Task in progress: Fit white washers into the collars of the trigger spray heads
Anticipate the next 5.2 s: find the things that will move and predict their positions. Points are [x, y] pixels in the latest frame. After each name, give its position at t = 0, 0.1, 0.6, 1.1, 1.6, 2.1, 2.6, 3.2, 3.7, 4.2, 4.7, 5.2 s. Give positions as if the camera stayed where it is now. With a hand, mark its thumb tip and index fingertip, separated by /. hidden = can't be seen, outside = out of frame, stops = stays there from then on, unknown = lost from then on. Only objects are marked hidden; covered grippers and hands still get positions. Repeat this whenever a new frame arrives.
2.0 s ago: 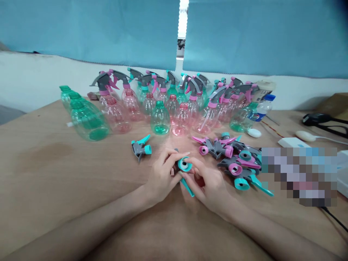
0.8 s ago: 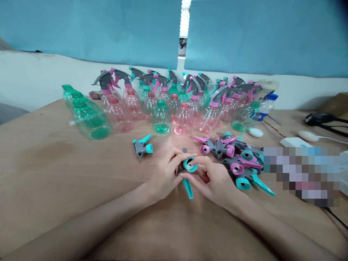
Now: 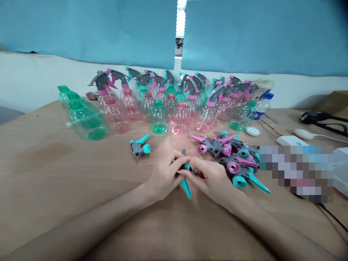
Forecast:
teal and grey spray head: [184, 171] [184, 171] [179, 164] [179, 165] [180, 166] [181, 167] [183, 170] [180, 165] [180, 165] [180, 166] stops
white washer: [192, 158] [192, 157] [195, 153] [200, 156] [205, 153] [197, 157] [189, 166] [185, 159] [184, 159] [185, 161] [185, 161] hidden
left hand: [188, 168]/[192, 162] [189, 168]/[192, 160] [187, 162]/[187, 152] [188, 164]/[187, 152] [188, 166]/[188, 155] [189, 166]/[189, 155] [193, 172]/[192, 158] [188, 163]/[191, 151] [188, 163]/[188, 151] [189, 166]/[190, 154] stops
right hand: [183, 172]/[192, 178] [184, 171]/[192, 177] [194, 158]/[196, 163] [192, 163]/[203, 165] [200, 157]/[203, 151] [200, 158]/[192, 153] [193, 163]/[193, 164] [193, 164]/[187, 160] [193, 163]/[189, 162] [190, 169]/[187, 170] [186, 172]/[186, 171] [186, 175]/[184, 170]

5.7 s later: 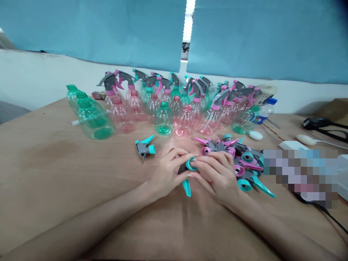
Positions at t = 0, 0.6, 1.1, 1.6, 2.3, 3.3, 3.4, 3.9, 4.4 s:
teal and grey spray head: [186, 169] [188, 167] [189, 169] [187, 167] [185, 165] [148, 152] [150, 152] [145, 154] [145, 154]
pink and grey spray head: [212, 146] [212, 146] [212, 146] [212, 146] [212, 146] [212, 146] [212, 146] [212, 146] [199, 146]
white washer: hidden [191, 160] [194, 163] [191, 161] [189, 157] [156, 150] [157, 149] [157, 153] [157, 153]
white washer: [207, 152] [207, 152] [207, 152] [207, 152] [207, 152] [207, 152] [207, 152] [207, 152] [197, 147]
left hand: [198, 173]/[198, 157] [197, 169]/[197, 154] [196, 172]/[196, 157] [196, 168]/[197, 154] [193, 165]/[193, 150] [154, 162]/[156, 148] [156, 162]/[157, 148] [205, 159]/[200, 149] [200, 152]/[200, 146]
right hand: [193, 172]/[192, 167] [191, 169]/[196, 161] [190, 170]/[195, 162] [191, 172]/[191, 164] [193, 173]/[190, 166] [187, 171]/[192, 176] [187, 171]/[191, 176] [198, 171]/[195, 185] [202, 160]/[199, 169]

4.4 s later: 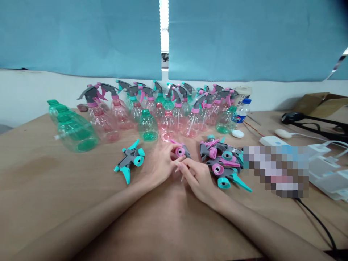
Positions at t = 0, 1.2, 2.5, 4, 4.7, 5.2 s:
pink and grey spray head: [182, 151] [164, 163] [169, 165] [173, 166] [168, 164] [167, 161]
white washer: [180, 152] [169, 164] [171, 167] [174, 171] [175, 167] [185, 158]
left hand: [183, 156]/[183, 150] [167, 169]/[170, 161] [170, 169]/[175, 163] [172, 174]/[176, 171] [172, 172]/[175, 164] [170, 169]/[171, 161]
right hand: [179, 165]/[179, 174] [170, 175]/[167, 165] [170, 177]/[171, 168] [170, 180]/[174, 173] [176, 168]/[178, 174] [183, 161]/[190, 157]

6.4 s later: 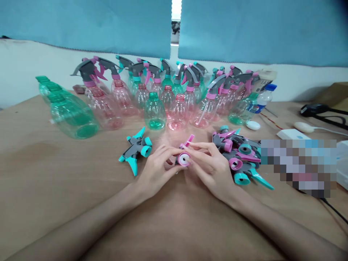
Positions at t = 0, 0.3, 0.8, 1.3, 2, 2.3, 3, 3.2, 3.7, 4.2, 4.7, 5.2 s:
pink and grey spray head: [182, 155] [181, 154] [182, 157] [181, 155] [181, 155] [179, 152] [149, 141] [100, 142] [115, 156] [109, 152] stops
pink and grey spray head: [221, 142] [221, 142] [221, 142] [221, 142] [221, 142] [221, 142] [221, 142] [221, 142] [221, 142] [221, 142] [220, 143] [187, 147]
white washer: [184, 159] [183, 158] [185, 162] [184, 159] [183, 159] [183, 157] [153, 146] [105, 144] [112, 162] [116, 157] stops
left hand: [186, 165]/[187, 156] [185, 163]/[186, 155] [184, 165]/[189, 158] [185, 164]/[187, 155] [186, 163]/[187, 155] [184, 161]/[186, 153] [154, 152]/[151, 138] [108, 149]/[104, 138] [125, 163]/[130, 146] [211, 149]/[213, 144] [217, 149]/[224, 142] [187, 154]/[190, 148]
right hand: [192, 160]/[184, 152] [193, 161]/[188, 160] [190, 164]/[185, 161] [187, 165]/[188, 164] [182, 169]/[183, 155] [180, 172]/[183, 160] [189, 168]/[190, 155] [185, 170]/[185, 160] [181, 170]/[182, 172] [190, 186]/[188, 192] [192, 172]/[190, 179] [194, 158]/[193, 156]

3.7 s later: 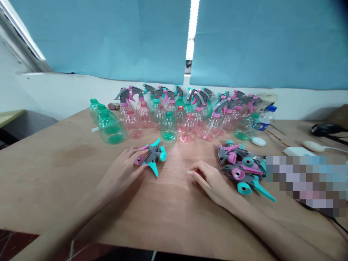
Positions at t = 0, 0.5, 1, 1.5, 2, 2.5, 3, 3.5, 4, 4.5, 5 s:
pink and grey spray head: [226, 155] [226, 155] [226, 154] [196, 154] [188, 163] [187, 163] [187, 162] [188, 163] [186, 162] [190, 164] [190, 166]
white washer: hidden hidden hidden [199, 156] [191, 166] [189, 167] [190, 166] [191, 167] [190, 165] [193, 168] [194, 170]
left hand: [148, 163]/[152, 150] [217, 159]/[219, 154] [223, 160]/[230, 154] [196, 160]/[199, 156] [193, 174]/[195, 164] [190, 171]/[193, 161] [189, 171]/[191, 162] [190, 170]/[193, 161] [190, 169]/[192, 159] [192, 172]/[195, 162] [193, 173]/[196, 166]
right hand: [190, 172]/[192, 175] [197, 179]/[196, 186] [199, 170]/[198, 178] [202, 162]/[201, 161] [192, 173]/[192, 166] [188, 181]/[188, 167] [189, 178]/[190, 163] [189, 177]/[191, 164] [189, 175]/[188, 163] [190, 175]/[193, 168] [190, 177]/[193, 172]

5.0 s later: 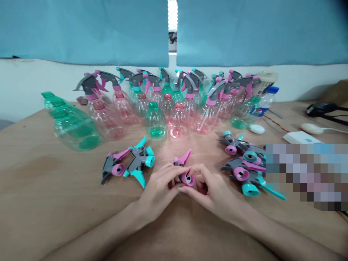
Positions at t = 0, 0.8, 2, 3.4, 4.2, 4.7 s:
pink and grey spray head: [184, 173] [182, 170] [182, 171] [173, 161] [174, 162] [178, 165]
white washer: [188, 178] [187, 176] [187, 177] [185, 182] [191, 172] [193, 172]
left hand: [188, 182]/[191, 172] [184, 178]/[189, 169] [185, 181]/[191, 171] [175, 169]/[179, 160] [176, 170]/[179, 161] [181, 173]/[184, 165]
right hand: [184, 188]/[188, 180] [183, 186]/[190, 186] [191, 178]/[188, 178] [186, 187]/[188, 182] [193, 174]/[189, 177] [192, 173]/[191, 178]

